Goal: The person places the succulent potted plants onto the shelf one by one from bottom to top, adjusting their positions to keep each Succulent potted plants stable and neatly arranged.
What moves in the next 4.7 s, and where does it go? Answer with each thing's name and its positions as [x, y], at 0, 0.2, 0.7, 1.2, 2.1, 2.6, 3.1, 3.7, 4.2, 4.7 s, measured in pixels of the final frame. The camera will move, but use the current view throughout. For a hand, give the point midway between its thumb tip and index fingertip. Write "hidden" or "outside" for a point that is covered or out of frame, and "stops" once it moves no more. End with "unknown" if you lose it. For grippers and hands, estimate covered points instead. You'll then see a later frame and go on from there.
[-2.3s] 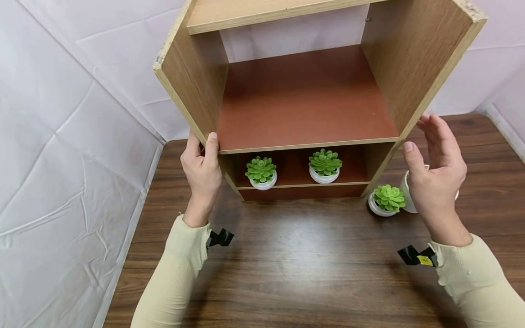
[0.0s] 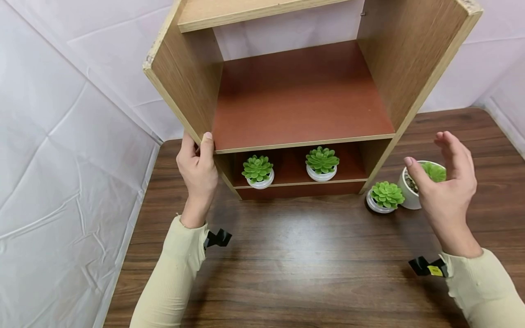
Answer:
right hand: [419, 146] [420, 148] [427, 154] [427, 158] [430, 166] [433, 168] [431, 171] [430, 173] [429, 176] [428, 181]

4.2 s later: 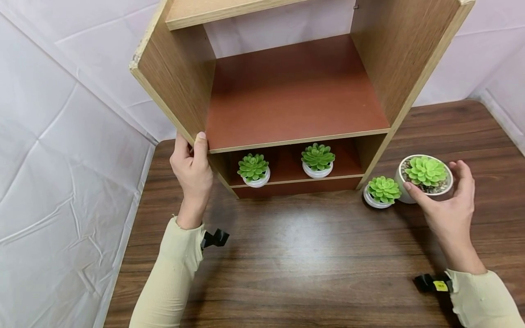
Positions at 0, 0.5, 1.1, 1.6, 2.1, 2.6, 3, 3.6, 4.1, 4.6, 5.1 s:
right hand: [426, 171] [424, 175] [419, 177] [417, 177] [415, 178] [417, 178] [417, 178] [416, 179] [417, 178] [422, 178] [427, 177]

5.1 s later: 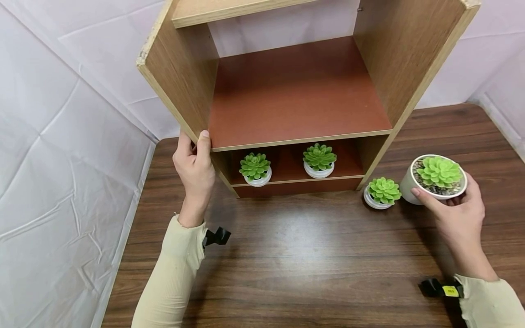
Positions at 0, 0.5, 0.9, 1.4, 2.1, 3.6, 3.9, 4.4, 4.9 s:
succulent in large white pot: [434, 179] [435, 177] [436, 175] [434, 175] [438, 172] [433, 172] [429, 171] [424, 171] [413, 166]
right hand: [427, 179] [430, 178] [430, 176] [428, 177] [432, 174] [428, 176] [427, 175] [422, 174] [412, 166]

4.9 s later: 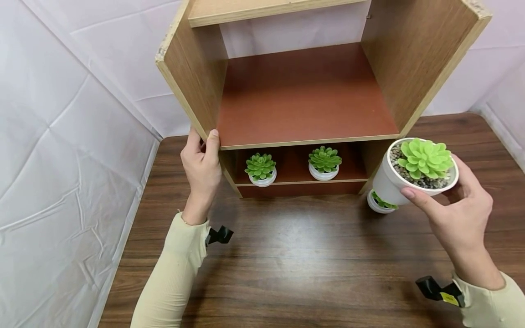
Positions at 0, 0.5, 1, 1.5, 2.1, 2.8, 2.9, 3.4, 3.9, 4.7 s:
succulent in large white pot: [418, 170] [414, 171] [405, 172] [397, 172] [382, 173] [364, 174] [360, 174] [351, 172] [343, 169] [324, 162]
right hand: [416, 170] [413, 172] [404, 173] [396, 171] [381, 173] [366, 174] [362, 173] [351, 172] [345, 169] [329, 161]

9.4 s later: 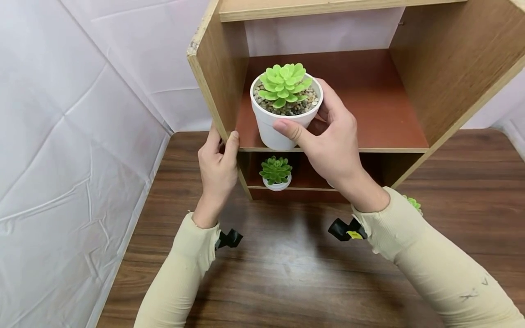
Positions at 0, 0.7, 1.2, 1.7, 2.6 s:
succulent in large white pot: [285, 106] [276, 101] [272, 103] stops
right hand: [286, 105] [277, 100] [274, 102] [272, 102] [282, 101]

